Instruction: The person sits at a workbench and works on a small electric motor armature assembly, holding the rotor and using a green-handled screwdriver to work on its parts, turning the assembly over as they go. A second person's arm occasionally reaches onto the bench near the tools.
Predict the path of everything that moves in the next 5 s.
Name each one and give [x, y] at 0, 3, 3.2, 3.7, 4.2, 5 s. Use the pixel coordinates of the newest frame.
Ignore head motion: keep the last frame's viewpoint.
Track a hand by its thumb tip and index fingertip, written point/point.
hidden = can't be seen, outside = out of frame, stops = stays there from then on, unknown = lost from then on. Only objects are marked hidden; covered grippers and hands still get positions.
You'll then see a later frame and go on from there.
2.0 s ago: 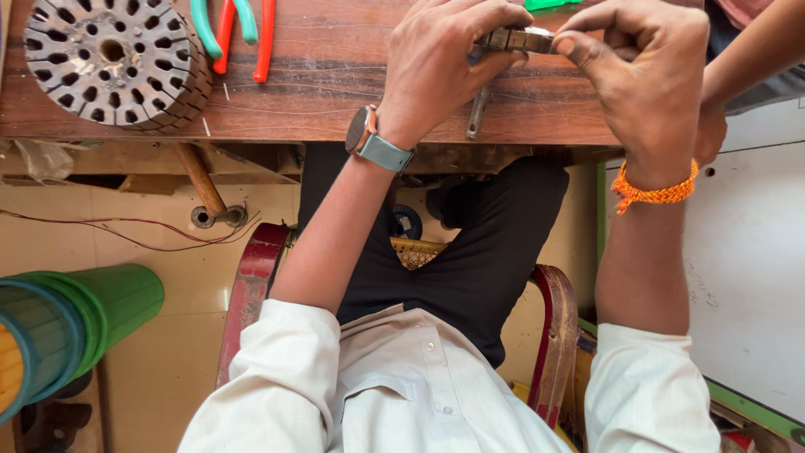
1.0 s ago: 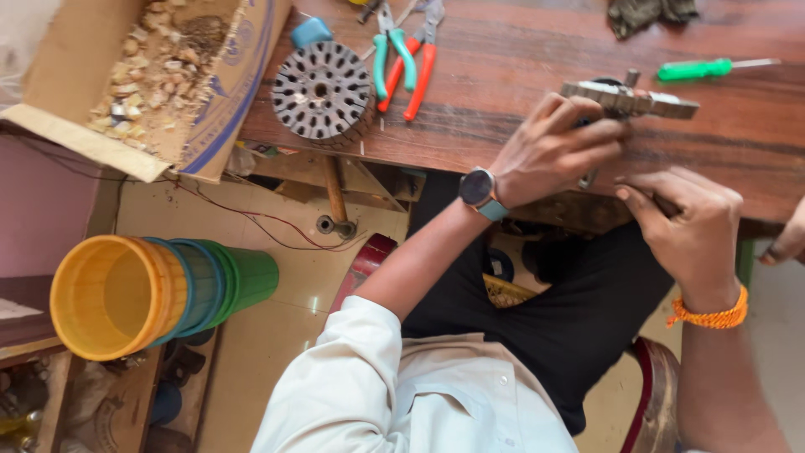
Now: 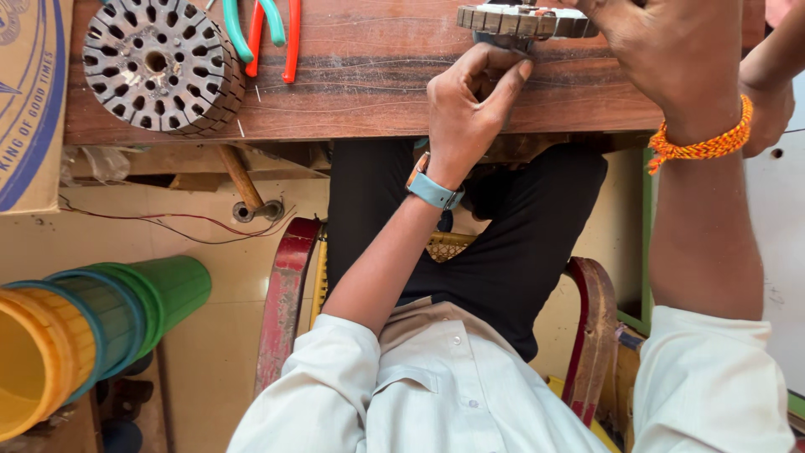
slotted metal motor armature on shaft: [523, 21] [542, 24] [541, 25] [531, 26] [535, 25] [529, 23]
left hand: [522, 63]/[519, 63] [520, 41]/outside [521, 40]/[543, 3] [526, 38]/[541, 5] [522, 36]/[536, 2] [518, 95]/[552, 74]
right hand: outside/[599, 3] outside outside [577, 29]/[580, 25] [529, 84]/[529, 83] [543, 153]/[544, 136]

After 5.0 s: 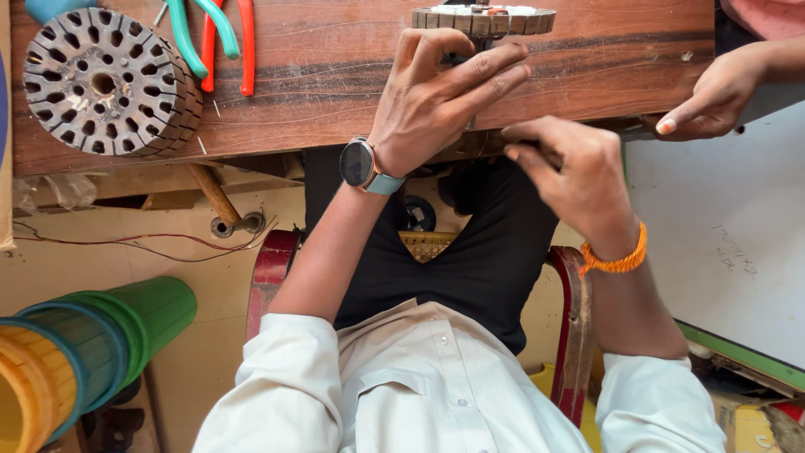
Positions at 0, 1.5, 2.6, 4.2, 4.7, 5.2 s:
slotted metal motor armature on shaft: [483, 20] [504, 21] [505, 19] [507, 20] [506, 20] [494, 16]
left hand: [480, 91]/[510, 69] [499, 35]/outside [491, 40]/outside [497, 36]/outside [500, 37]/outside [490, 38]/outside
right hand: [509, 148]/[509, 130] outside [497, 88]/[498, 83] unknown

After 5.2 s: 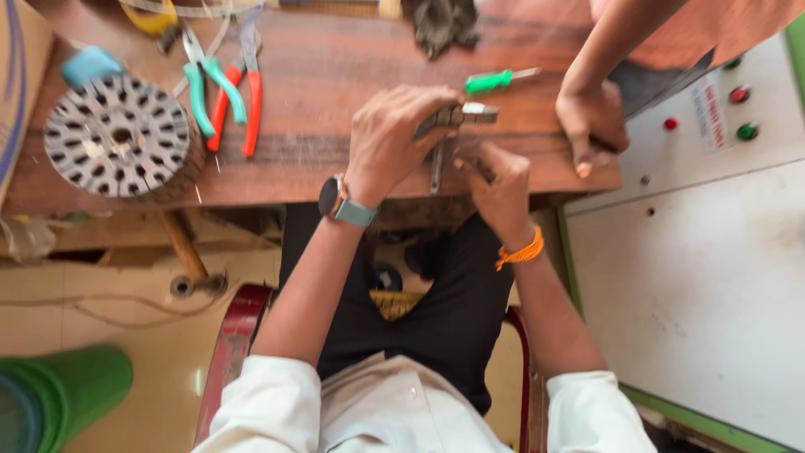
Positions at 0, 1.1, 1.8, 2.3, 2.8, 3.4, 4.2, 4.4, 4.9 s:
left hand: [450, 131]/[455, 98] [442, 160]/[444, 153] [445, 140]/[440, 136] [457, 149]/[445, 142] [452, 137]/[463, 102] [442, 139]/[455, 102] [431, 134]/[446, 97] [435, 138]/[452, 98] [442, 130]/[442, 97]
right hand: [463, 159]/[461, 150] [487, 170]/[481, 161] [522, 104]/[528, 109] unknown

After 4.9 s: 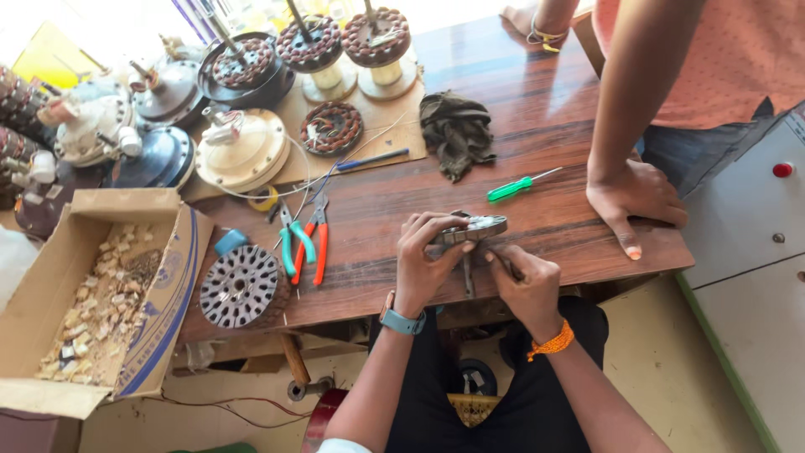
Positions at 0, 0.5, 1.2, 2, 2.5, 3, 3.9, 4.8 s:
thin copper winding wire: hidden hidden hidden hidden [468, 223] [479, 204] hidden hidden
left hand: [471, 244]/[464, 219] [462, 240]/[467, 215] [455, 237]/[463, 215] [477, 267]/[474, 257] [467, 255]/[472, 251] [473, 238]/[470, 237] [484, 243]/[474, 217] [474, 263]/[466, 263]
right hand: [492, 252]/[494, 248] [498, 255]/[493, 248] [498, 267]/[503, 268] [514, 269]/[507, 264] [479, 207]/[472, 207] [480, 183]/[489, 181] [504, 245]/[509, 242] [491, 245]/[490, 244]

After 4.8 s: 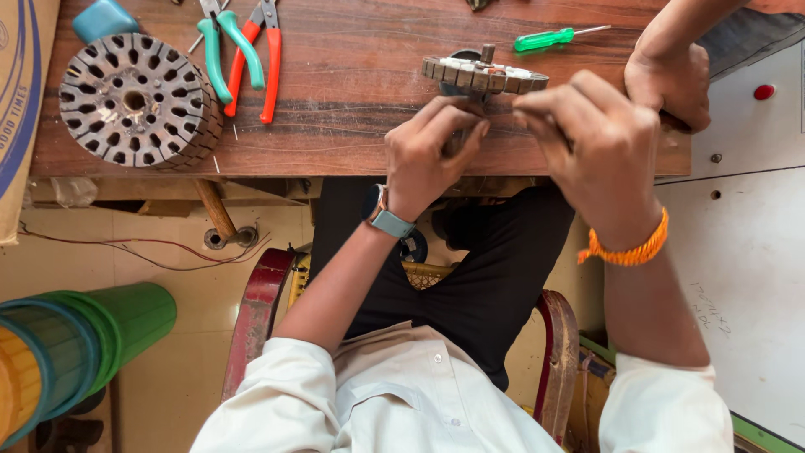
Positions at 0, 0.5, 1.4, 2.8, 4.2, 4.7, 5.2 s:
slotted metal motor armature on shaft: [483, 77] [484, 76] [501, 85] [480, 75] [500, 84] stops
thin copper winding wire: hidden [501, 54] hidden [497, 70] [550, 75] [547, 88] [492, 118]
left hand: [483, 124]/[473, 123] [478, 101]/[470, 106] [496, 102]/[502, 60] [486, 104]/[484, 98] [494, 101]/[500, 63] [492, 102]/[499, 61] [481, 100]/[498, 53]
right hand: [525, 105]/[529, 102] [517, 34]/[519, 28] [563, 81]/[576, 76] [513, 52]/[517, 53] [556, 57]/[573, 64] [562, 83]/[571, 86] [493, 136]/[500, 136]

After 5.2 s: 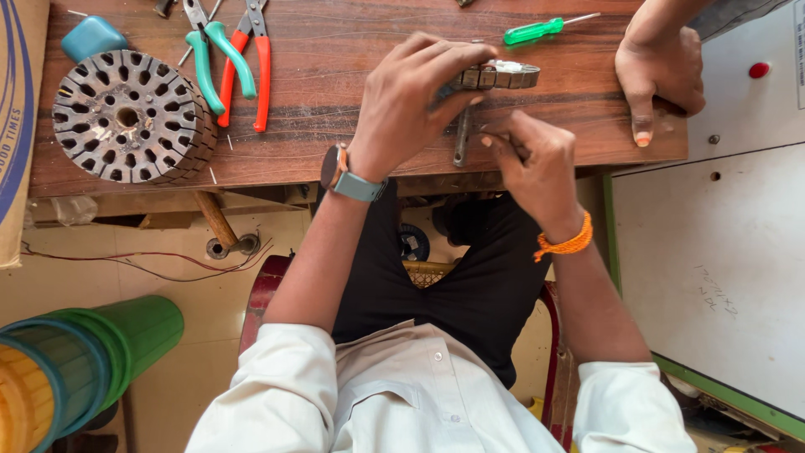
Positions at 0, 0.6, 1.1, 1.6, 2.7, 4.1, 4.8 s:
thin copper winding wire: [485, 113] [489, 82] [492, 51] hidden hidden [501, 25] [551, 79]
left hand: [474, 96]/[488, 48] [480, 126]/[476, 117] [474, 95]/[472, 92] [489, 99]/[484, 58] [476, 110]/[502, 81] [479, 89]/[476, 83] [482, 86]/[490, 51]
right hand: [487, 131]/[494, 130] [515, 138]/[526, 135] [506, 31]/[516, 31] [534, 3]/outside [478, 138]/[484, 134] outside [565, 70]/[575, 72]

